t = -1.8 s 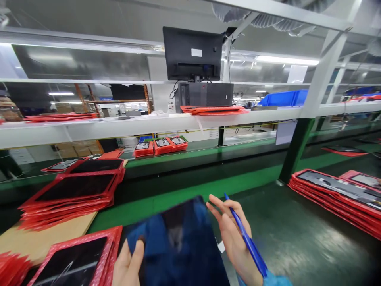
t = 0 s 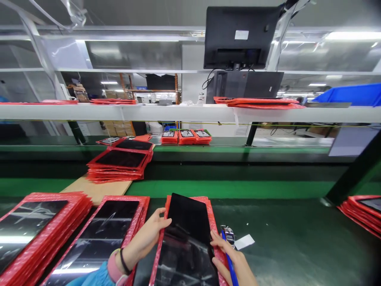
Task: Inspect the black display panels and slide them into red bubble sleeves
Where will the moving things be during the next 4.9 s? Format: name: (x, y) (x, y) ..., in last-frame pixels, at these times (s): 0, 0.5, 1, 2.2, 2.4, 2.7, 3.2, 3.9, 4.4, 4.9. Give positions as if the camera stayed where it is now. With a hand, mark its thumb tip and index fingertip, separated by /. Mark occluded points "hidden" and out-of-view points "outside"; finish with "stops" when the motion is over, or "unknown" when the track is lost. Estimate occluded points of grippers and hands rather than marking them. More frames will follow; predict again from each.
blue pen: (229, 258) (235, 253) (236, 258) (235, 252) (234, 251) (236, 251) (270, 246) (261, 234) (266, 236) (262, 242)
black display panel: (187, 242) (99, 239) (96, 242) (119, 229) stops
red bubble sleeve: (187, 241) (104, 242) (101, 244) (123, 230) stops
black display panel: hidden (192, 247) (192, 247) (192, 247) (193, 246) (194, 243) (194, 221) (194, 207) stops
left hand: (172, 219)/(168, 211) (95, 214)/(100, 206) (99, 217)/(95, 214) (171, 230)/(167, 225) (178, 226)/(172, 225) (191, 235)/(191, 223) (180, 198)/(174, 187) (181, 190)/(173, 179) (178, 192)/(173, 182) (179, 193)/(171, 181)
right hand: (214, 258)/(210, 246) (219, 244)/(212, 238) (219, 239)/(212, 246) (211, 242)/(220, 257) (213, 242)/(221, 255) (217, 238)/(215, 251) (238, 210)/(223, 209) (227, 215)/(222, 202) (227, 213)/(219, 210) (224, 217)/(219, 209)

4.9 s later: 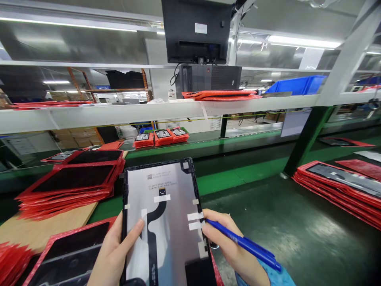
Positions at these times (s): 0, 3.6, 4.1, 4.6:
blue pen: (242, 241) (254, 251) (244, 254) (217, 263)
black display panel: (166, 224) (152, 226) (153, 228) (155, 232)
right hand: (203, 225)/(197, 215) (206, 231)/(197, 236) (196, 235)/(190, 238) (181, 285)/(176, 221)

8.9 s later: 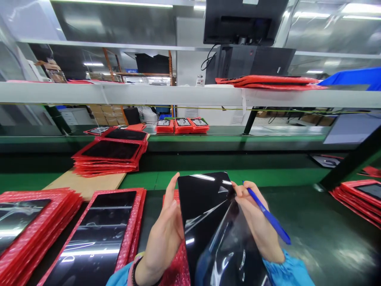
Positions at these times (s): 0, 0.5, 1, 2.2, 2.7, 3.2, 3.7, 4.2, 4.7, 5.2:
blue pen: (267, 214) (260, 224) (246, 226) (232, 248) (240, 247) (244, 253) (231, 254) (238, 248) (263, 251) (271, 241)
black display panel: (215, 229) (221, 236) (201, 241) (197, 241) (174, 235) (147, 228) (113, 218) stops
red bubble sleeve: (180, 256) (180, 256) (180, 256) (194, 237) (173, 241) (144, 245) (105, 251) stops
black display panel: hidden hidden hidden hidden (194, 244) (194, 244) (194, 244) (195, 245) (191, 241) (197, 224)
left hand: (176, 195)/(175, 175) (191, 205)/(172, 178) (169, 199)/(166, 193) unknown
right hand: (234, 195)/(244, 190) (236, 195)/(242, 187) (230, 215)/(226, 212) (217, 241)/(213, 239) (225, 236)/(218, 234) (217, 233)/(217, 243) (207, 249)/(219, 259) (208, 240)/(217, 250) (237, 229)/(227, 229) (237, 216)/(224, 208)

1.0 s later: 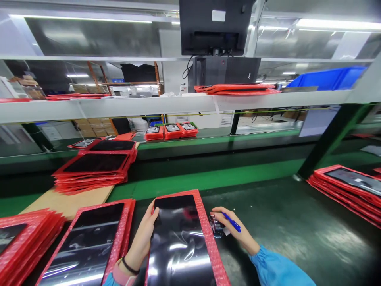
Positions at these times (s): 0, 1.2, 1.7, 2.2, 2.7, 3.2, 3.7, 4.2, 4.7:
blue pen: (231, 222) (219, 246) (225, 243) (228, 248) (217, 252) (222, 245) (242, 242) (244, 231) (237, 223)
black display panel: (179, 241) (172, 241) (149, 238) (119, 233) (82, 227) stops
red bubble sleeve: (186, 238) (176, 237) (158, 241) (129, 249) (76, 263) stops
black display panel: hidden hidden (178, 246) (178, 246) (178, 246) (179, 247) (175, 243) (175, 225) (175, 210)
right hand: (216, 213)/(213, 211) (205, 241)/(201, 240) (211, 234)/(205, 234) (202, 233)/(204, 243) (195, 250)/(206, 258) (194, 241)/(204, 249) (219, 225)/(212, 227) (214, 213)/(205, 207) (204, 204)/(206, 211)

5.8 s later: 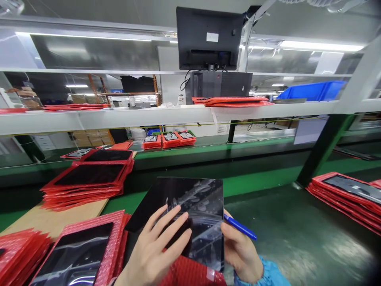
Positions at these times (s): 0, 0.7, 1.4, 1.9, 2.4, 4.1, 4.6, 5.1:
blue pen: (240, 227) (260, 250) (234, 263) (249, 266) (243, 262) hidden (238, 215) (234, 220)
black display panel: (179, 222) (196, 212) (161, 208) (156, 222) (159, 227) hidden (202, 229) (195, 234)
clear protective film: (185, 221) (173, 188) (149, 194) (153, 209) (158, 227) hidden (209, 241) (197, 248)
left hand: (175, 244)/(197, 235) (149, 211)/(149, 217) (115, 213)/(119, 214) unknown
right hand: (218, 227)/(208, 208) (235, 244)/(219, 213) (206, 276)/(197, 211) (210, 251)/(203, 227) (207, 243)/(203, 239) unknown

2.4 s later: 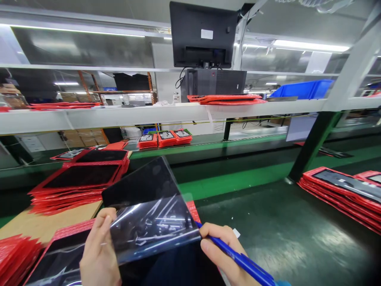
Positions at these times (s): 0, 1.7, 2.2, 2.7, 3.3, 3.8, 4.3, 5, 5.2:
blue pen: (238, 257) hidden (234, 211) (230, 217) (235, 220) (294, 215) (292, 267) outside outside
black display panel: (155, 226) hidden (200, 226) (193, 231) (193, 255) (188, 275) (186, 284) outside outside
clear protective film: (154, 226) hidden (205, 238) (193, 246) outside (258, 277) outside outside outside

